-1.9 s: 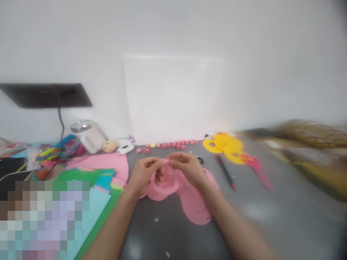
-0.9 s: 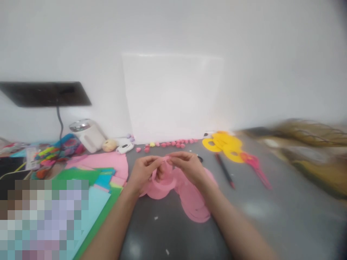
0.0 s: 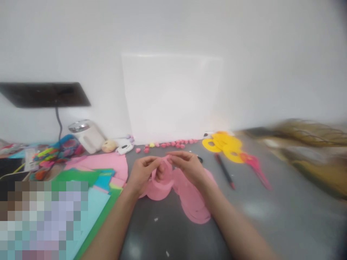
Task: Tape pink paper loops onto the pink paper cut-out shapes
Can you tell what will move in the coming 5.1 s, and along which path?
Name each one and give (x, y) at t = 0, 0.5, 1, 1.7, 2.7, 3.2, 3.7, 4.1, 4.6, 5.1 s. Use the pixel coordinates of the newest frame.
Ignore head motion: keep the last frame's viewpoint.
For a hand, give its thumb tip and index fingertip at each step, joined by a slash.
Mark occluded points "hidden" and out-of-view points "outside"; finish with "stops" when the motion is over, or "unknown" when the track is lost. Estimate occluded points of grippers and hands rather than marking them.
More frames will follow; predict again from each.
right hand: (170, 158)/(168, 155) (171, 159)/(170, 156) (171, 158)/(172, 156) (171, 159)/(172, 158) (170, 159)/(170, 157) (169, 162)/(170, 162) (168, 163)/(169, 163) (169, 161)/(167, 158) (168, 163)/(168, 161) (170, 161)/(169, 157)

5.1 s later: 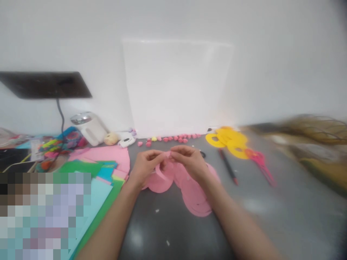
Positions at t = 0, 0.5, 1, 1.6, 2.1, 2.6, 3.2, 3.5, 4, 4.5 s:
left hand: (167, 155)/(167, 161) (166, 155)/(167, 160) (166, 155)/(166, 161) (166, 155)/(166, 162) (166, 155)/(166, 161) (166, 154)/(166, 156) (167, 155)/(168, 156) stops

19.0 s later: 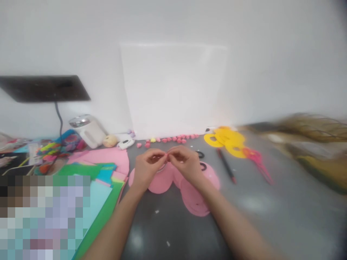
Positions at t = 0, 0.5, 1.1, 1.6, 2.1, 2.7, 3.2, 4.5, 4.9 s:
pink paper spiral strip: (167, 155) (167, 155) (167, 154) (166, 154) (167, 153) (167, 155) (153, 150) (153, 151) (157, 149)
black-handled scissors: (200, 159) (200, 159) (200, 159) (200, 159) (200, 159) (200, 159) (200, 159) (176, 153) (175, 153)
white tape roll: (160, 167) (160, 167) (160, 167) (160, 167) (160, 167) (160, 167) (160, 167) (162, 153) (160, 155)
left hand: (167, 156)/(166, 155) (169, 157)/(168, 154) (170, 157)/(169, 152) (167, 157)/(167, 151) (167, 156)/(166, 151) (168, 157)/(168, 154) (155, 150)/(154, 146) (155, 151)/(153, 148) (161, 150)/(159, 146)
right hand: (171, 156)/(168, 157) (172, 157)/(169, 160) (173, 156)/(170, 159) (172, 157)/(168, 160) (171, 156)/(169, 159) (172, 156)/(168, 157) (183, 156)/(174, 152) (169, 160)/(168, 154) (167, 159)/(163, 149)

